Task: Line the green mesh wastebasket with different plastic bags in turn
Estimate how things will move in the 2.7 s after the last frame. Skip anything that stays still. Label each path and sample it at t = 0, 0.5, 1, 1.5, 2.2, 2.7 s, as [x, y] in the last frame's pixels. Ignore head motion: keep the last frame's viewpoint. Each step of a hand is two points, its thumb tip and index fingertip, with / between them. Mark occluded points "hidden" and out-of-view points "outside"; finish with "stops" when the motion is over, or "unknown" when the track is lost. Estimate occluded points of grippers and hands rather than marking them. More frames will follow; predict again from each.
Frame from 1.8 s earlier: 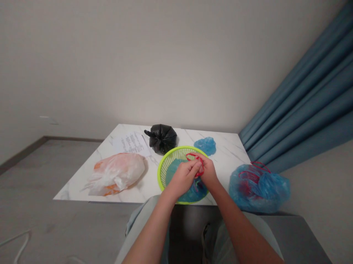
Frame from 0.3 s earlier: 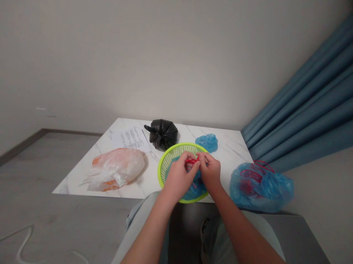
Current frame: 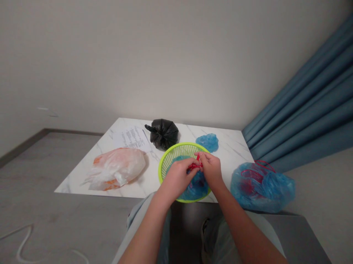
blue bag with red drawstring: [189, 179] [188, 177] [187, 180] [182, 171] [188, 172] [191, 176]
left hand: [200, 169]/[202, 170] [190, 163]/[192, 163] [188, 165]/[191, 167] [152, 150]/[152, 147] [161, 153]/[163, 149] [197, 168]/[198, 167]
right hand: [200, 153]/[194, 155] [198, 164]/[190, 164] [193, 165]/[194, 171] [216, 153]/[217, 160] [226, 150]/[219, 146] [205, 165]/[197, 166]

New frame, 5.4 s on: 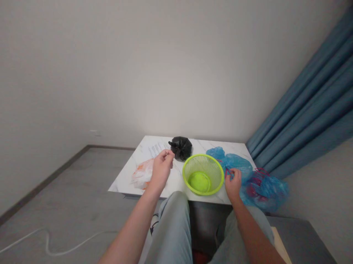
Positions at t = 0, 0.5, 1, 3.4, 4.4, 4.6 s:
green mesh wastebasket: [203, 175] [203, 175] [203, 175] [212, 176] [199, 176] [199, 180]
black plastic bag: [181, 148] [181, 148] [180, 142] [208, 173] [199, 179] [203, 184]
left hand: [174, 155]/[174, 157] [182, 154]/[176, 155] [180, 144]/[181, 144] [199, 179]/[196, 167] [184, 178]/[183, 163] [185, 179]/[185, 164]
right hand: [230, 173]/[230, 168] [238, 168]/[236, 167] [233, 168]/[232, 168] [205, 172]/[205, 171] [203, 182]/[197, 176] [206, 179]/[197, 174]

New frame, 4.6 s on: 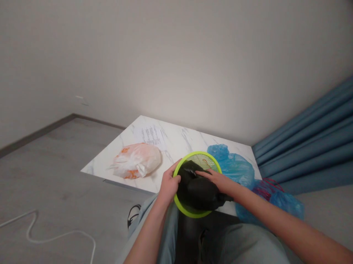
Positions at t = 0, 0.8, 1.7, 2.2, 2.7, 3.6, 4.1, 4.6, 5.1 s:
green mesh wastebasket: [197, 184] [205, 185] [208, 191] [205, 186] [207, 185] [203, 183] [199, 181] [202, 184] [204, 184]
black plastic bag: [199, 188] [204, 176] [205, 191] [203, 185] [203, 178] [199, 184] [192, 185] [200, 186] [202, 181]
left hand: [180, 180]/[183, 160] [185, 182]/[187, 163] [187, 185]/[191, 165] [187, 183]/[189, 163] [188, 184]/[189, 164] [183, 183]/[185, 164] [178, 181]/[179, 164] [180, 182]/[183, 163] [183, 181]/[186, 163]
right hand: [205, 183]/[196, 174] [204, 175]/[197, 167] [196, 186]/[192, 182] [200, 178]/[198, 179] [204, 167]/[192, 178] [195, 181]/[198, 166] [186, 175]/[183, 173] [198, 193]/[196, 195] [202, 187]/[200, 193]

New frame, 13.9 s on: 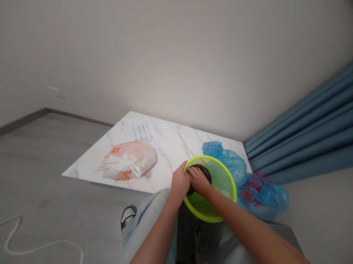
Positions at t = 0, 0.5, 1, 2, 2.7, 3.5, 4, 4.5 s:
green mesh wastebasket: [210, 188] [209, 185] [206, 183] [204, 175] stops
black plastic bag: [200, 178] [200, 185] [200, 191] [209, 172] [206, 168] [208, 167] [213, 168] [207, 161]
left hand: [186, 172]/[190, 162] [185, 173]/[186, 161] [180, 173]/[181, 161] [204, 168]/[202, 154] [184, 163]/[186, 156] [182, 155]/[172, 148] [193, 170]/[197, 160] [178, 171]/[174, 155]

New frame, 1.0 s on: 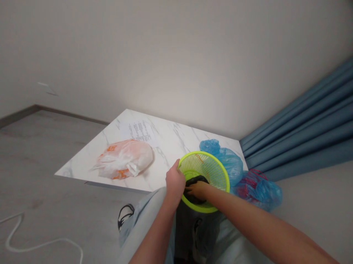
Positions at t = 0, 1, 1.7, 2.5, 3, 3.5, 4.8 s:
green mesh wastebasket: [204, 181] [201, 173] stops
black plastic bag: [197, 189] [206, 170] [203, 166] [205, 165] [210, 166] [204, 159] [207, 170]
left hand: [177, 171]/[179, 159] [201, 166]/[199, 152] [181, 161]/[183, 155] [179, 153]/[169, 146] [190, 168]/[195, 158] [175, 169]/[171, 153] [193, 148]/[191, 141]
right hand: [195, 193]/[190, 196] [217, 160]/[216, 158] [237, 152]/[238, 152] [233, 158]/[233, 153] [240, 151]/[234, 151] [246, 154]/[244, 156] [233, 156]/[229, 157]

